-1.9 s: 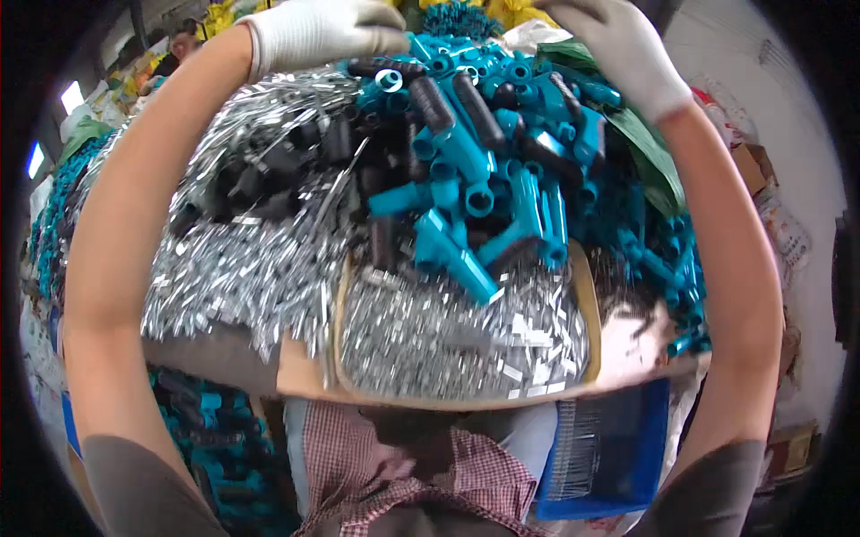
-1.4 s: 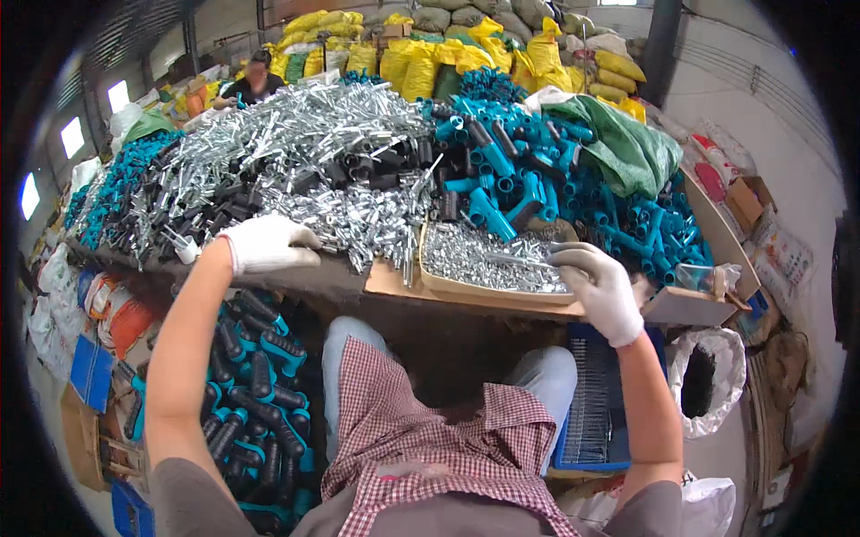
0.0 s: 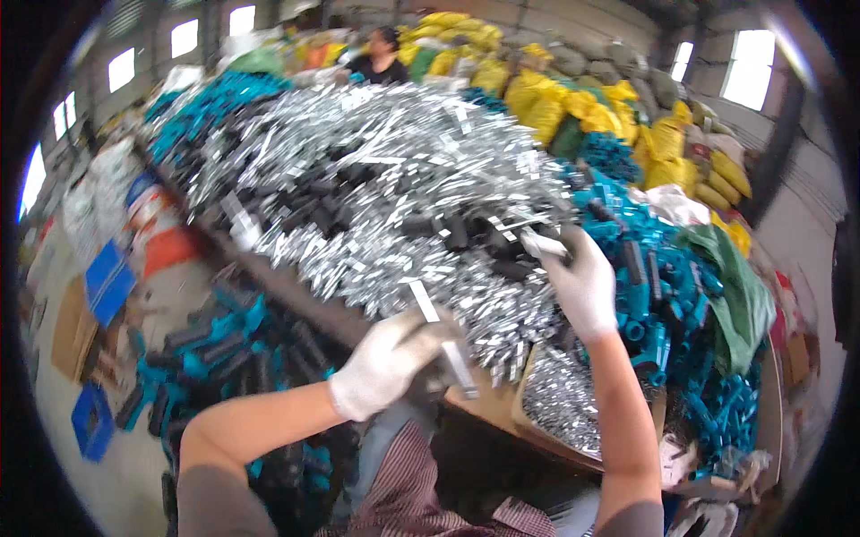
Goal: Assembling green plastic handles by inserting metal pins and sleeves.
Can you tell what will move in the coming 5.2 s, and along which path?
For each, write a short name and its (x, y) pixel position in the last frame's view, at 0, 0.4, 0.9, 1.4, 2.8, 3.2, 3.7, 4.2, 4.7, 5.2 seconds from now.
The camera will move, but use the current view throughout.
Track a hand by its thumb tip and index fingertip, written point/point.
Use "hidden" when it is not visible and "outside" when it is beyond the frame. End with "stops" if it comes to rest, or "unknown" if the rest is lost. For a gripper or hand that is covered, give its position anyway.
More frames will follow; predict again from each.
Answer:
slotted metal tube: (443, 338) (481, 438) (509, 511) (504, 480) (498, 482) (499, 473) (495, 475) (495, 471) hidden hidden
tangled bunch of dark springs: hidden hidden hidden hidden (674, 423) (689, 397) (667, 402) (659, 381) (634, 438) (632, 400)
left hand: (442, 334)/(458, 335) outside/(569, 521) (495, 534)/(520, 489) (498, 482)/(502, 439) (497, 476)/(483, 430) (496, 465)/(483, 420) (490, 467)/(478, 423) (493, 458)/(484, 419) (628, 427)/(645, 392) (634, 345)/(634, 349)
right hand: (550, 255)/(559, 235) (512, 519)/(524, 500) (502, 522)/(510, 501) (657, 468)/(662, 459) (665, 422)/(673, 417) (689, 412)/(691, 407) (662, 408)/(667, 401) (660, 391)/(667, 381) (657, 415)/(637, 412) (632, 390)/(648, 372)

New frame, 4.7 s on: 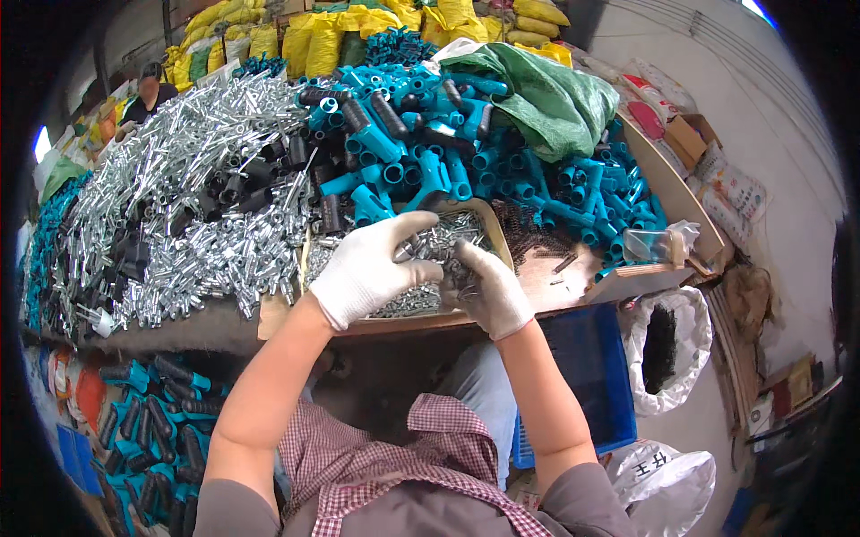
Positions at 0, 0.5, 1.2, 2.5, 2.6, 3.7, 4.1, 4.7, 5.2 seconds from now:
tangled bunch of dark springs: (457, 273) (432, 237) (404, 197) (489, 256) (486, 261) (320, 413) (322, 384) (319, 375) (310, 392)
left hand: (424, 266)/(422, 221) (396, 186)/(407, 191) (381, 154)/(397, 175) (458, 267)/(467, 208) (454, 270)/(467, 209) (292, 413)/(304, 404) (325, 424)/(312, 407) (316, 415)/(303, 390) (315, 414)/(297, 393)
right hand: (466, 236)/(442, 246) (423, 228)/(425, 202) (451, 189)/(441, 184) (503, 243)/(481, 229) (502, 246)/(481, 231) (319, 425)/(306, 399) (313, 363)/(311, 350) (323, 352)/(324, 345) (315, 376)/(318, 389)

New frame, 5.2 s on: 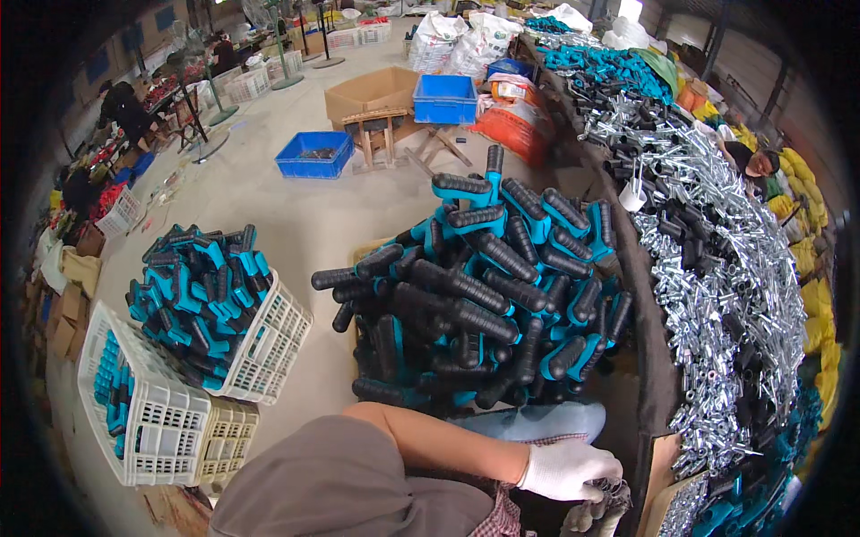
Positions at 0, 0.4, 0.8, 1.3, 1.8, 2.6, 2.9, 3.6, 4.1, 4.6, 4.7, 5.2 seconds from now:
slotted metal tube: hidden hidden hidden hidden hidden (606, 534) outside (563, 509) (558, 513) (548, 510) (548, 512) (547, 517)
tangled bunch of dark springs: (611, 497) (616, 499) outside outside hidden hidden hidden hidden hidden hidden hidden hidden
dark coil spring: hidden hidden outside outside outside hidden hidden (568, 523) (561, 529) (551, 527) (551, 529) (550, 536)
left hand: (591, 499)/(610, 481) (603, 498)/(616, 482) outside outside (673, 520)/(688, 505) (634, 519)/(632, 517) (519, 535)/outside (555, 502)/(568, 498) (551, 505)/(566, 503) (540, 504)/(556, 501) (541, 504)/(557, 502) (541, 511)/(557, 510)
right hand: (628, 506)/(612, 503) (611, 500)/(600, 484) outside outside outside outside outside/(547, 532) outside outside outside stops

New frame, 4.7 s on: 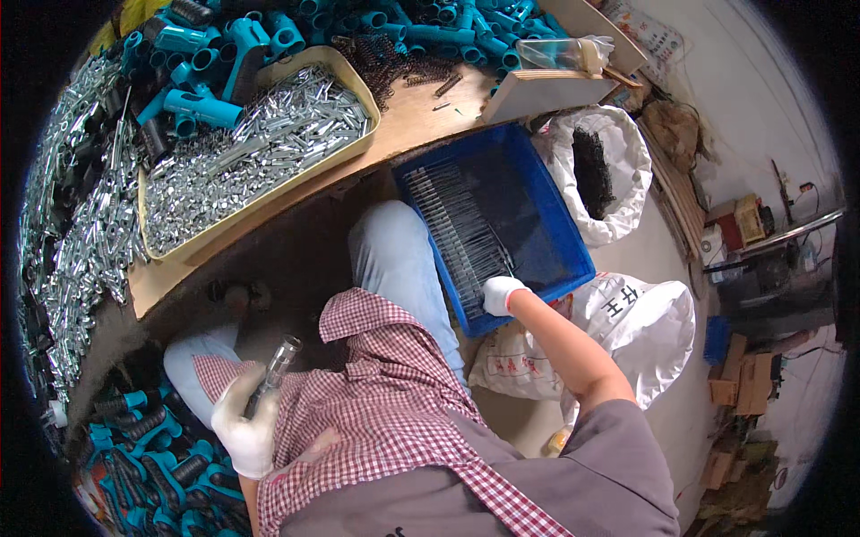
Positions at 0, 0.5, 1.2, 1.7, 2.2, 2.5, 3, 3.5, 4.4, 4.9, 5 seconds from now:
slotted metal tube: (273, 373) (276, 378) (280, 381) (275, 386) (271, 356) (212, 360) (218, 364) (250, 393) (264, 393) (271, 385) (276, 380)
dark coil spring: (292, 344) (296, 346) (302, 347) (298, 351) (281, 315) (213, 299) (225, 309) (272, 355) (284, 354) hidden hidden
thin metal rod: hidden hidden hidden hidden (374, 268) (266, 350) (272, 344) (308, 305) (287, 345) stops
left hand: (269, 395)/(257, 375) (273, 396)/(262, 376) (281, 398)/(267, 376) (277, 402)/(262, 380) (281, 384)/(260, 352) (232, 382)/(203, 354) (232, 390)/(208, 363) (258, 413)/(235, 394) (269, 414)/(252, 389) (280, 400)/(259, 376) (287, 404)/(268, 376)
right hand: (490, 305)/(490, 303) (491, 308)/(491, 307) (493, 305)/(493, 302) (487, 314)/(490, 303) (370, 280)/(359, 262) (272, 357)/(262, 332) (284, 341)/(281, 321) (311, 315)/(306, 302) (276, 372)/(287, 340) (280, 339)/(273, 354) (280, 340)/(272, 353)

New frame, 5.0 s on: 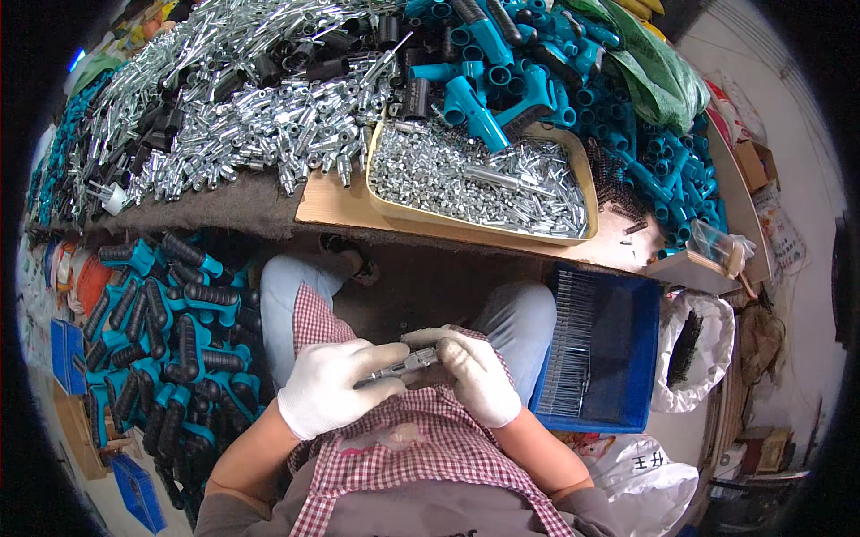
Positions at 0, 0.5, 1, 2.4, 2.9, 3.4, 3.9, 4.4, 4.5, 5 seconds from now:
slotted metal tube: (406, 364) (390, 352) (384, 339) (364, 387) hidden hidden hidden hidden hidden hidden
teal plastic handle: (474, 114) (474, 114) (459, 99) (419, 376) (405, 380) (424, 352) (399, 351) (378, 364) (377, 356) (380, 348)
thin metal rod: (441, 341) (434, 335) (425, 321) hidden hidden hidden hidden hidden hidden hidden
small metal pin: hidden hidden hidden hidden hidden hidden (426, 319) (418, 332) (416, 335) (407, 347)
left hand: (397, 387)/(398, 356) (388, 373)/(381, 346) (383, 362)/(372, 335) (392, 414)/(388, 365) (413, 410)/(416, 360) (409, 387)/(410, 338) (387, 381)/(387, 338) (394, 380)/(389, 344) (396, 377)/(391, 340) (396, 370)/(392, 331)
right hand: (450, 341)/(409, 340) (467, 300)/(450, 280) (463, 112)/(476, 91) (443, 396)/(435, 363) (419, 391)/(404, 359) (521, 211)/(525, 207) (451, 324)/(447, 313) (417, 367)/(410, 354) (418, 355)/(415, 343) (425, 347)/(421, 339)

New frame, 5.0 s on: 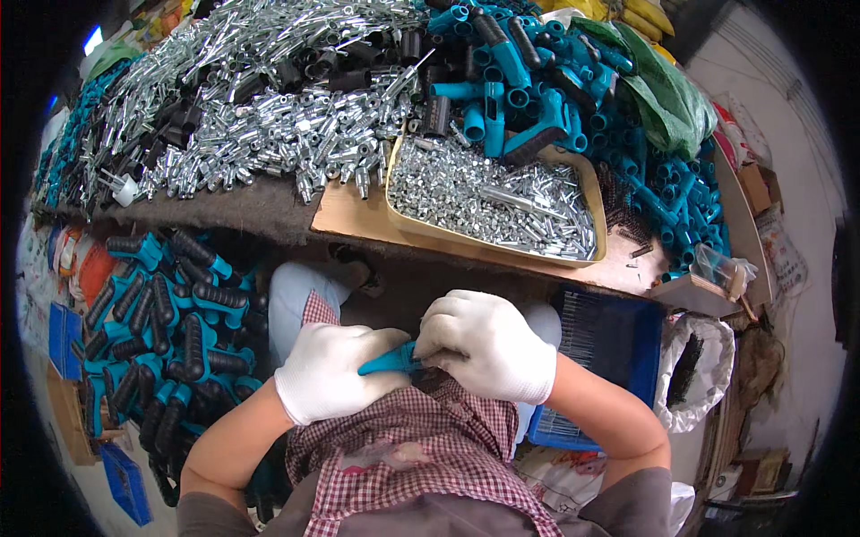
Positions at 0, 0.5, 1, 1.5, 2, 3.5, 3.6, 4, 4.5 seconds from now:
teal plastic handle: (391, 360) (392, 362) (389, 361) (384, 355) (380, 359) (407, 356) (403, 364) (382, 372) (415, 371)
small metal pin: (418, 360) (420, 358) (423, 357) (415, 353) (404, 357) (476, 348) (444, 359) hidden hidden
left hand: (405, 382)/(403, 344) (403, 385)/(397, 348) (387, 388)/(384, 346) (385, 380)/(382, 342) (387, 381)/(387, 344) (386, 386)/(387, 343) (391, 393)/(393, 349) (397, 389)/(394, 352) (401, 401)/(416, 360)
right hand: (436, 361)/(432, 353) (437, 364)/(437, 352) (443, 363)/(440, 353) (437, 364)/(432, 353) (424, 364)/(419, 351) (475, 369)/(470, 337) (463, 363)/(461, 345) (429, 380)/(427, 365) (422, 382)/(432, 366)

